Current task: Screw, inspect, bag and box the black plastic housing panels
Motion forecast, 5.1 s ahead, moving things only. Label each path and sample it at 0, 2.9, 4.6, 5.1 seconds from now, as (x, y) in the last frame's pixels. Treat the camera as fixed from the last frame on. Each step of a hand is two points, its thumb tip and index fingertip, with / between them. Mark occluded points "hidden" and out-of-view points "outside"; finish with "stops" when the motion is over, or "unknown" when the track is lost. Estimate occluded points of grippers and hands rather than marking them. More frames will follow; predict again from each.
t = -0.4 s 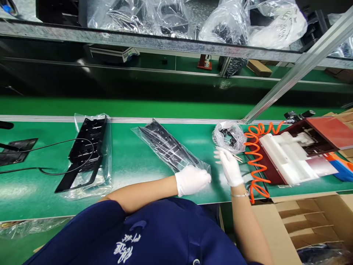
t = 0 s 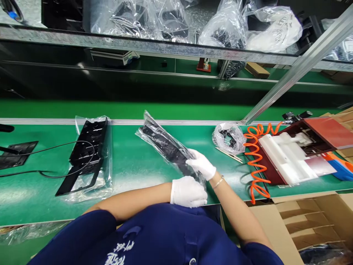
black plastic housing panel: (87, 156) (87, 156) (265, 166) (246, 170)
clear plastic bag: (93, 163) (94, 167) (174, 160) (190, 151)
left hand: (203, 198)/(198, 199) (104, 157)/(95, 169) (179, 145)/(175, 141) (190, 158)/(184, 163)
right hand: (185, 161)/(183, 154) (143, 175)/(145, 165) (301, 209)/(297, 210) unknown

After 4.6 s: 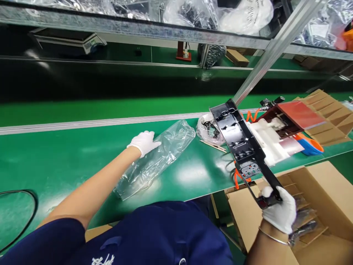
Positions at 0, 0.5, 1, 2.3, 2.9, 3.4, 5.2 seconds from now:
black plastic housing panel: (244, 153) (226, 161) (208, 168) (201, 163) (200, 163) (197, 162) (177, 165)
clear plastic bag: (157, 159) (172, 147) hidden hidden hidden hidden (196, 166)
left hand: (161, 142)/(157, 138) (173, 155)/(168, 161) unknown

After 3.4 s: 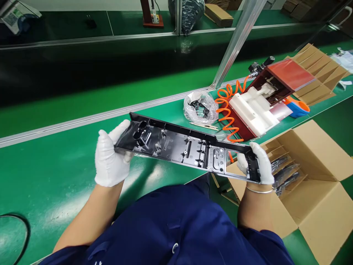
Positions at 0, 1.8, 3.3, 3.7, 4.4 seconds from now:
black plastic housing panel: (188, 147) (172, 152) (110, 150) (145, 146) (152, 146)
left hand: (100, 126)/(129, 124) (63, 127)/(112, 124) (50, 137)/(93, 115) (98, 126)/(137, 111) (114, 119)/(145, 111)

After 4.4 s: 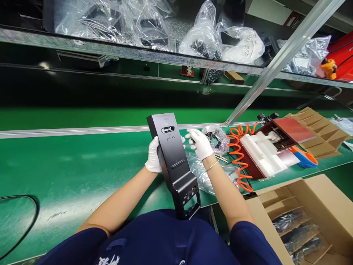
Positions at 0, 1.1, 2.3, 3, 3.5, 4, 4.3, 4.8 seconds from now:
black plastic housing panel: (175, 162) (168, 163) (164, 162) (163, 160) (163, 160) (162, 159) (163, 162) (168, 166)
small black plastic button: hidden hidden (201, 167) (200, 157) (199, 152) (199, 160) (192, 154) (178, 143)
left hand: (158, 136)/(176, 133) (147, 138)/(169, 133) (140, 145)/(168, 133) (139, 145)/(165, 132) (139, 143)/(166, 132) (140, 143)/(167, 133) (139, 145)/(168, 134) (146, 146)/(171, 139)
right hand: (188, 130)/(187, 132) (186, 147)/(190, 142) (197, 174)/(190, 177) (193, 162)/(201, 159) (192, 155)/(196, 151) (196, 155)/(197, 156) (189, 158)/(188, 151) (176, 144)/(184, 143)

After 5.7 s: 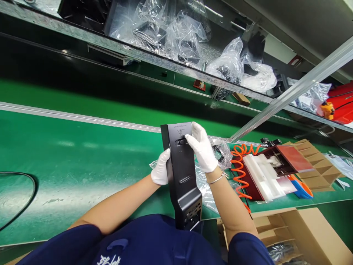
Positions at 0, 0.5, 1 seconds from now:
left hand: (171, 148)/(182, 146) (175, 148)/(186, 147) (173, 130)/(196, 133)
right hand: (183, 135)/(188, 126) (188, 134)/(185, 130) (203, 208)/(198, 197)

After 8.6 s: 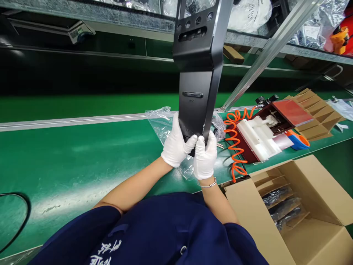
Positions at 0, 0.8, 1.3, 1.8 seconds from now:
black plastic housing panel: (196, 81) (200, 76) (187, 86) (123, 66)
left hand: (199, 135)/(178, 110) (203, 136)/(186, 109) (187, 120)/(191, 114) (180, 116)/(162, 105)
right hand: (198, 137)/(203, 130) (205, 133)/(206, 126) (204, 131)/(197, 127) (189, 125)/(186, 126)

